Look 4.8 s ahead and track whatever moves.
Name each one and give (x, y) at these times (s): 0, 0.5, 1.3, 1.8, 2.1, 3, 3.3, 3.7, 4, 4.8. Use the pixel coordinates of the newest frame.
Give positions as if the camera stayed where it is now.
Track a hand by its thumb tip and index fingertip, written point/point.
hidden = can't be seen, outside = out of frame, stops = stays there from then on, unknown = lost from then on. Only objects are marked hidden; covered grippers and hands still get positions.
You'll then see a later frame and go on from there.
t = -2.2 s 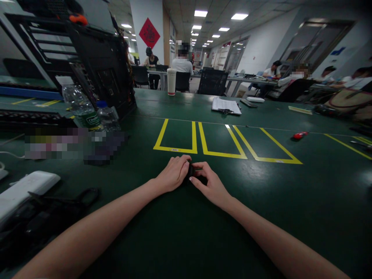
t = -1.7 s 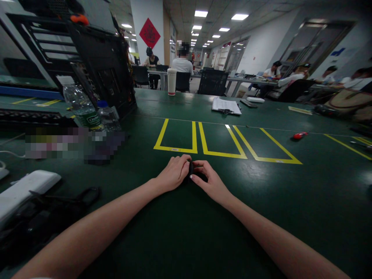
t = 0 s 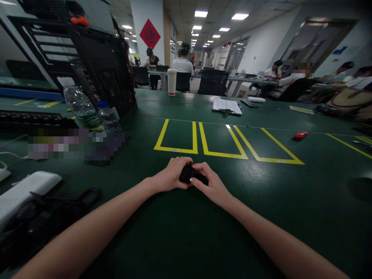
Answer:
small black plastic cover: (185, 174) (186, 173) (186, 173) (185, 174) (186, 173) (186, 172) (172, 157) (138, 138) (131, 138) (187, 172)
small black plastic device body: (200, 177) (200, 177) (200, 177) (200, 176) (200, 178) (200, 177) (199, 168) (199, 170) (199, 170) (201, 174)
left hand: (191, 186)/(195, 165) (190, 185)/(195, 167) (192, 185)/(195, 166) (192, 185)/(195, 166) (190, 185)/(194, 166) (191, 185)/(195, 164) (176, 165)/(175, 147) (147, 142)/(137, 133) (143, 138)/(132, 132) (193, 184)/(196, 165)
right hand: (193, 180)/(190, 170) (192, 180)/(190, 170) (193, 178)/(192, 171) (194, 179)/(192, 170) (192, 180)/(190, 169) (193, 178)/(190, 169) (196, 172)/(198, 161) (197, 173)/(197, 163) (197, 173)/(197, 164) (195, 177)/(192, 165)

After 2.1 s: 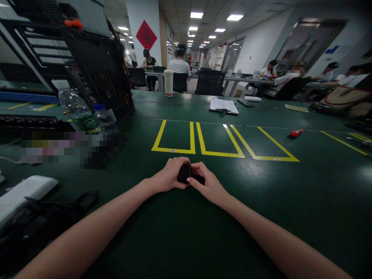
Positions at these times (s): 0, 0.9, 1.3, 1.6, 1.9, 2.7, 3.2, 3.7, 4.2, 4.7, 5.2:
small black plastic cover: (184, 174) (184, 173) (169, 157) (135, 139) (128, 139) (184, 172) (185, 174) (186, 175) (186, 175) (186, 176) (186, 178)
small black plastic device body: (198, 177) (197, 176) (197, 167) (196, 170) (196, 170) (198, 174) (198, 174) (198, 174) (198, 174) (199, 179) (200, 179)
left hand: (188, 185)/(192, 166) (189, 184)/(192, 164) (174, 166)/(172, 148) (144, 143)/(134, 134) (140, 140)/(129, 134) (191, 184)/(193, 165) (191, 185)/(193, 167) (190, 186)/(192, 168) (191, 186)/(193, 168) (191, 187)/(195, 169) (192, 192)/(195, 168)
right hand: (190, 180)/(187, 169) (190, 178)/(188, 169) (194, 172)/(195, 161) (194, 172)/(194, 163) (194, 173)/(194, 164) (192, 177)/(189, 166) (192, 175)/(190, 168) (192, 175)/(192, 170) (193, 175)/(192, 173) (191, 183)/(190, 173) (191, 184)/(191, 174)

